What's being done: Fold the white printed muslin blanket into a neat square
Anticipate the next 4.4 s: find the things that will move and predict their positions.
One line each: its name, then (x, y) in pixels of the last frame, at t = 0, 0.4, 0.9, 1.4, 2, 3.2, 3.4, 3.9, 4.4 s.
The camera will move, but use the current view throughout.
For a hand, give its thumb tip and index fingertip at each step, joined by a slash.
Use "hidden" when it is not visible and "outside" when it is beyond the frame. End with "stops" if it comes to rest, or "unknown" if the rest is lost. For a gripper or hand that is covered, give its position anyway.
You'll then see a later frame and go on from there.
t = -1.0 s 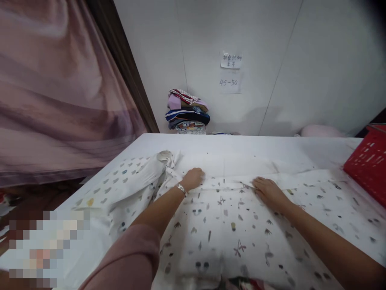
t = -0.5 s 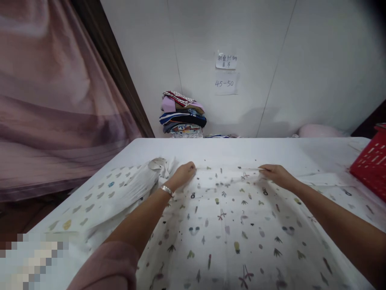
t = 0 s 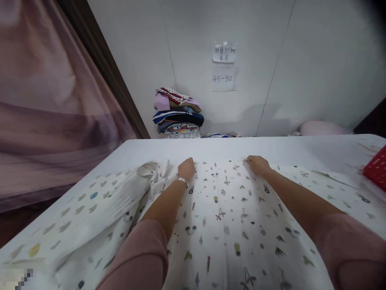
white printed muslin blanket: (223, 217) (222, 215) (222, 213) (222, 211) (221, 211) (235, 211) (241, 228) (216, 243) (208, 249)
left hand: (192, 164)/(193, 165) (191, 164)/(191, 164) (204, 164)/(202, 163) (207, 162)/(204, 163) (208, 163)/(204, 163) (207, 161)/(207, 159) (250, 185)/(250, 182) (307, 253)/(305, 255) (312, 257)/(315, 260)
right hand: (248, 161)/(248, 164) (248, 160)/(247, 163) (238, 163)/(237, 161) (235, 159)/(235, 162) (235, 161)/(237, 161) (324, 172)/(323, 173) (331, 199)/(331, 200) outside/(318, 288) outside

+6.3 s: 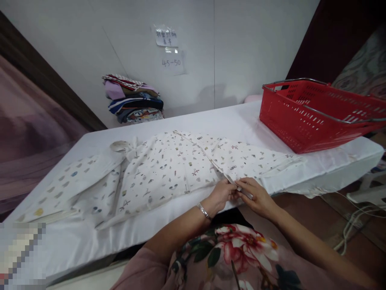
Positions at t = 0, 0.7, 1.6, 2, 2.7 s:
left hand: (239, 189)/(240, 183) (223, 166)/(224, 168) (206, 153)/(208, 154) stops
right hand: (242, 193)/(234, 183) (247, 188)/(240, 182) (254, 181)/(246, 173) (256, 180)/(248, 171) (264, 169)/(258, 160)

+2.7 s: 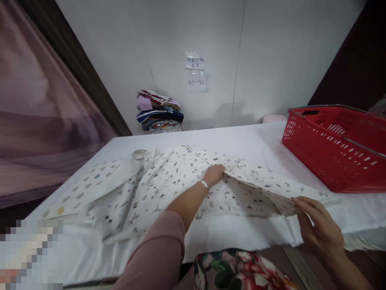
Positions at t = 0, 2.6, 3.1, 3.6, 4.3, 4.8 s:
white printed muslin blanket: (190, 179) (223, 188) (226, 173) (201, 123) (220, 163) (225, 175)
left hand: (220, 173)/(224, 173) (192, 131)/(188, 132) (191, 113)/(188, 116) (187, 98)/(185, 98) (209, 194)/(210, 197) (213, 210)/(211, 213)
right hand: (297, 211)/(291, 199) (331, 97)/(334, 94) (287, 105)/(292, 103) (320, 92)/(321, 95) (312, 175)/(310, 175) unknown

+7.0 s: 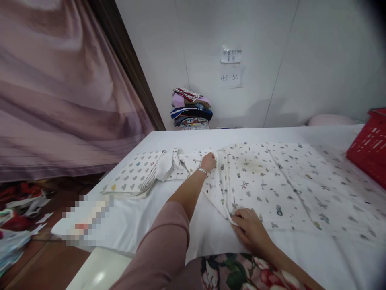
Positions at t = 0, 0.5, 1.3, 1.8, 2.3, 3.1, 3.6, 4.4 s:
white printed muslin blanket: (256, 184) (256, 183) (256, 183) (250, 193) (243, 192) (230, 199) (218, 208) (214, 213)
left hand: (214, 160)/(215, 158) (217, 162)/(219, 163) (209, 162)/(213, 164) (162, 216)/(165, 222) (164, 224)/(171, 219) (166, 214)/(167, 209) (159, 204)/(164, 204) (154, 214)/(160, 214)
right hand: (236, 224)/(232, 224) (236, 223)/(233, 224) (237, 223)/(232, 222) (242, 234)/(235, 233) (228, 223)/(225, 218) (176, 192)/(180, 194) (161, 214)/(162, 213) (158, 216)/(162, 220)

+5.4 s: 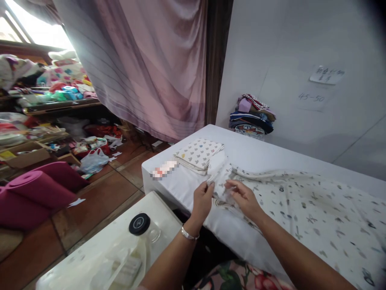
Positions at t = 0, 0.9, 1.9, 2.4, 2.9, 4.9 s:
white printed muslin blanket: (299, 216) (264, 205) (275, 212) (268, 205) (264, 204) (252, 180)
left hand: (214, 184)/(214, 191) (194, 206)/(196, 205) (211, 235)/(213, 242) (181, 214)/(184, 219) (167, 210)/(171, 207) (150, 152)/(155, 153)
right hand: (232, 192)/(226, 182) (220, 154)/(220, 160) (228, 173)/(228, 174) (231, 157)/(228, 152) (240, 146)/(237, 138) unknown

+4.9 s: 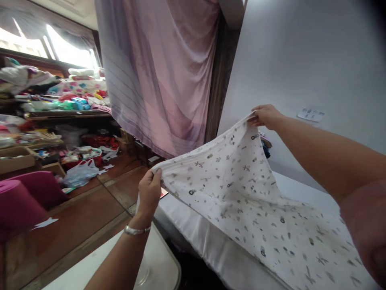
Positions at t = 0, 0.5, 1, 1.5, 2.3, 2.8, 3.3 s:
white printed muslin blanket: (262, 209) (248, 205) (233, 207) (232, 210) (225, 209) (235, 205) (259, 218)
left hand: (161, 171)/(164, 172) (168, 168)/(169, 171) (174, 176)/(175, 180) (173, 178)/(174, 181) (171, 179)/(166, 175) (169, 178)/(164, 174) (170, 177)/(164, 173)

